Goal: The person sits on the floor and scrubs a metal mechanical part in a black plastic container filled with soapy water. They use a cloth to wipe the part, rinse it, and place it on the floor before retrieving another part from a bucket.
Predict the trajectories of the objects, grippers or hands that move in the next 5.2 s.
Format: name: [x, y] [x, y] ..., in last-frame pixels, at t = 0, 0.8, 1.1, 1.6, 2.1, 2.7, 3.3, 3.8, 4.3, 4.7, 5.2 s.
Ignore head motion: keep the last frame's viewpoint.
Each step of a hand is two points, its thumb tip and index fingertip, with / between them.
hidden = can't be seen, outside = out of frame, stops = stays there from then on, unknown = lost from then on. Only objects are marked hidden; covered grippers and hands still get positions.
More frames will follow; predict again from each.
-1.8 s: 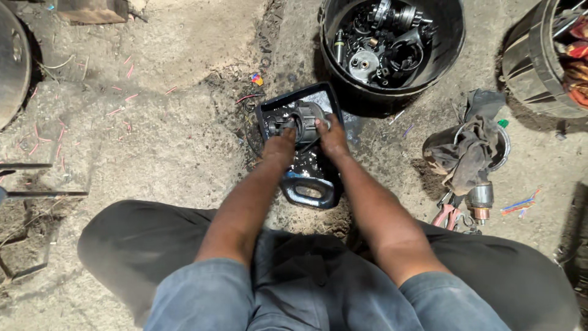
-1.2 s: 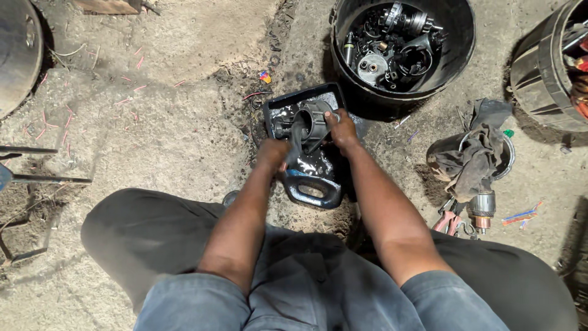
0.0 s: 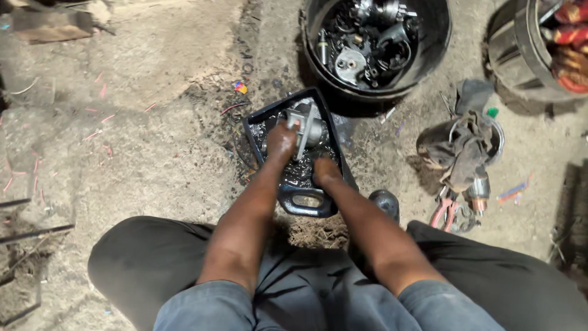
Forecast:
silver metal starter motor housing: [305, 130] [291, 112] [296, 115] [298, 120] [297, 120] [295, 113] [293, 127] [303, 141] [293, 128] [290, 127] [288, 123]
small dark wet cloth: [315, 146] [318, 146] [322, 158] [303, 118] [307, 99] [309, 101] [327, 121] [341, 137] [326, 128] [313, 121] [306, 115]
left hand: [299, 124]/[291, 128] [253, 89]/[276, 94] [261, 87]/[283, 89] [282, 95]/[285, 117] [285, 94]/[290, 113] [284, 88]/[286, 101] [289, 99]/[282, 123] [297, 106]/[282, 125] [290, 97]/[280, 99] [291, 99]/[284, 115] [285, 96]/[280, 116]
right hand: [317, 170]/[315, 160] [301, 181]/[309, 161] [319, 170]/[326, 163] [297, 139]/[299, 127] [300, 111]/[306, 103] [306, 121]/[303, 104] [304, 122]/[314, 112] [332, 119]/[333, 117] [309, 117]/[310, 118] [291, 138]/[310, 126] [288, 126]/[298, 118]

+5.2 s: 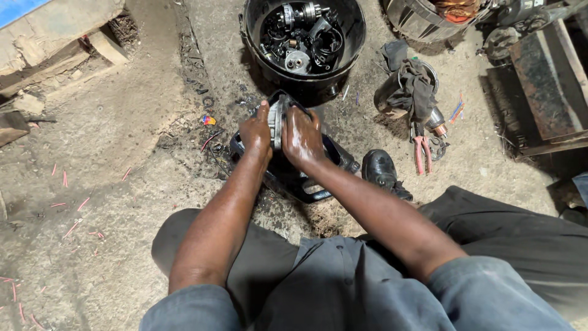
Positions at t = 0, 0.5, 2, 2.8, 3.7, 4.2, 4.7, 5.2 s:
silver metal starter motor housing: [277, 124] [283, 122] [289, 126] [278, 123] [275, 107] [294, 111] [284, 108] [273, 107]
left hand: [265, 102]/[268, 121] [271, 103]/[274, 121] [274, 108]/[265, 127] [281, 120]/[276, 112] [287, 115]/[273, 103] [293, 122]/[281, 105] [288, 103]/[277, 95] [274, 100]/[265, 102]
right hand: [284, 121]/[288, 112] [295, 106]/[299, 103] [298, 109]/[293, 118] [293, 123]/[293, 114] [289, 133]/[296, 111] [305, 99]/[308, 105] [299, 117]/[310, 108] [283, 125]/[291, 102]

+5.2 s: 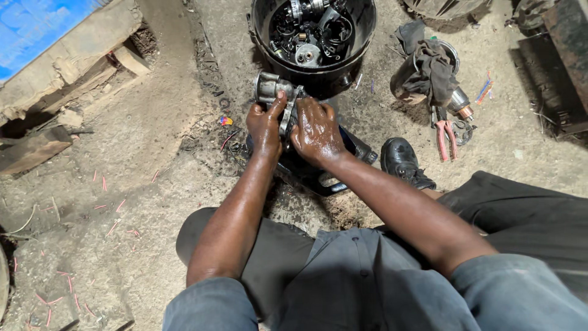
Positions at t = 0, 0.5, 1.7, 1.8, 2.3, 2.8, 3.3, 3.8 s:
silver metal starter motor housing: [285, 104] [298, 117] [281, 119] [282, 120] [285, 120] [274, 123] [283, 118] [280, 114]
small dark wet cloth: hidden hidden [320, 113] [314, 99] [309, 97] [304, 94] hidden hidden
left hand: [285, 96]/[277, 99] [284, 94]/[281, 93] [243, 105]/[262, 105] [244, 104]/[263, 103] [262, 99]/[263, 112] [245, 100]/[252, 104] [254, 97]/[259, 102] [253, 94]/[257, 103]
right hand: [295, 120]/[303, 97] [318, 106]/[314, 114] [324, 108]/[321, 116] [312, 104]/[313, 93] [307, 84]/[305, 97] [291, 119]/[291, 96] [304, 88]/[307, 112] [312, 87]/[314, 103]

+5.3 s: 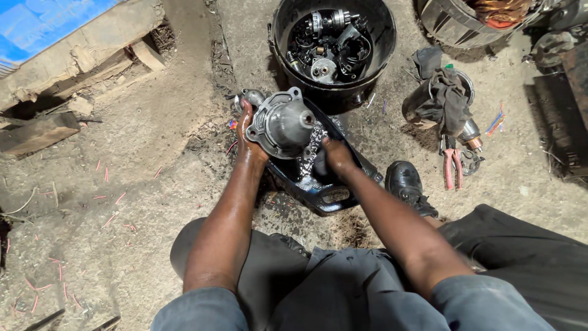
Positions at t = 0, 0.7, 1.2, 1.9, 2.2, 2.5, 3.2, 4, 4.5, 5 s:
silver metal starter motor housing: [280, 124] [302, 122] [301, 129] [331, 121] [317, 131] [317, 127] [305, 127] [303, 133] [300, 125] [294, 128]
left hand: [241, 101]/[268, 100] [253, 99]/[276, 94] [251, 99]/[278, 96] [283, 119]/[282, 111] [315, 170]/[299, 155] [298, 157]/[290, 155] [326, 164]/[330, 154] [310, 177]/[311, 159] [324, 168]/[320, 157] [345, 167]/[343, 162]
right hand: [324, 139]/[321, 149] [346, 122]/[307, 125] [354, 127]/[336, 86] [364, 117]/[324, 114] [344, 121]/[318, 128] [342, 115]/[314, 121] [328, 118]/[303, 123] [321, 127]/[310, 114] [323, 118]/[302, 120] [317, 126]/[298, 137]

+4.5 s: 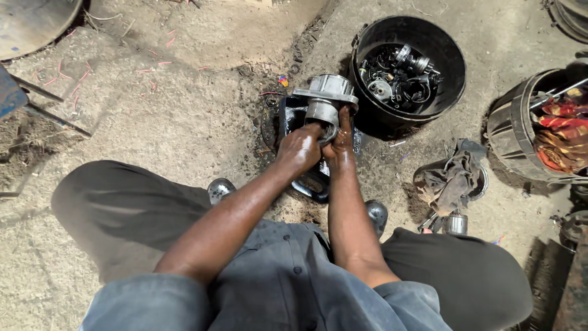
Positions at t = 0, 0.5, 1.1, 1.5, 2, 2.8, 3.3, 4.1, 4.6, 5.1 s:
silver metal starter motor housing: [326, 101] [320, 103] [315, 107] [322, 103] [356, 70] [358, 77] [342, 84] [325, 96] [319, 103] [328, 89]
left hand: [317, 143]/[321, 133] [331, 147]/[332, 143] [302, 150]/[303, 144] [338, 160]/[339, 153] [308, 93]/[345, 90] [369, 134]/[367, 137] [339, 149]/[331, 141] [302, 150]/[309, 131] [314, 175]/[314, 154] [309, 105]/[329, 114]
right hand: [346, 108]/[331, 102] [338, 114]/[318, 114] [334, 113]/[334, 94] [350, 114]/[323, 112] [349, 122]/[317, 113] [374, 105]/[346, 89] [370, 95]/[345, 82] [344, 99]/[347, 86] [336, 103]/[341, 87] [354, 111]/[325, 102]

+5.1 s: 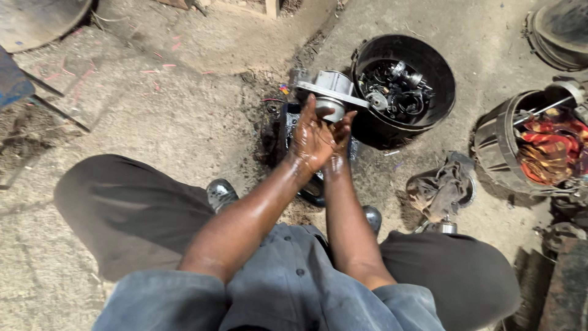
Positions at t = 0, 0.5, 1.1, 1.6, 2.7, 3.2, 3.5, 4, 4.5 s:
silver metal starter motor housing: [329, 95] [316, 99] [329, 91] [334, 79] [325, 86] [335, 97] [326, 95] [328, 87] [334, 93]
left hand: [313, 106]/[332, 116] [329, 161]/[316, 148] [293, 101]/[327, 112] [303, 85]/[343, 91] [312, 94]/[339, 109] [338, 165]/[327, 157] [301, 161]/[297, 148] [333, 110]/[335, 111] [355, 130]/[347, 144]
right hand: [353, 116]/[325, 107] [345, 106]/[319, 103] [347, 122]/[329, 107] [345, 120]/[322, 106] [352, 100]/[327, 104] [351, 104]/[344, 93] [346, 97]/[347, 83] [355, 102]/[327, 108] [361, 113]/[323, 106]

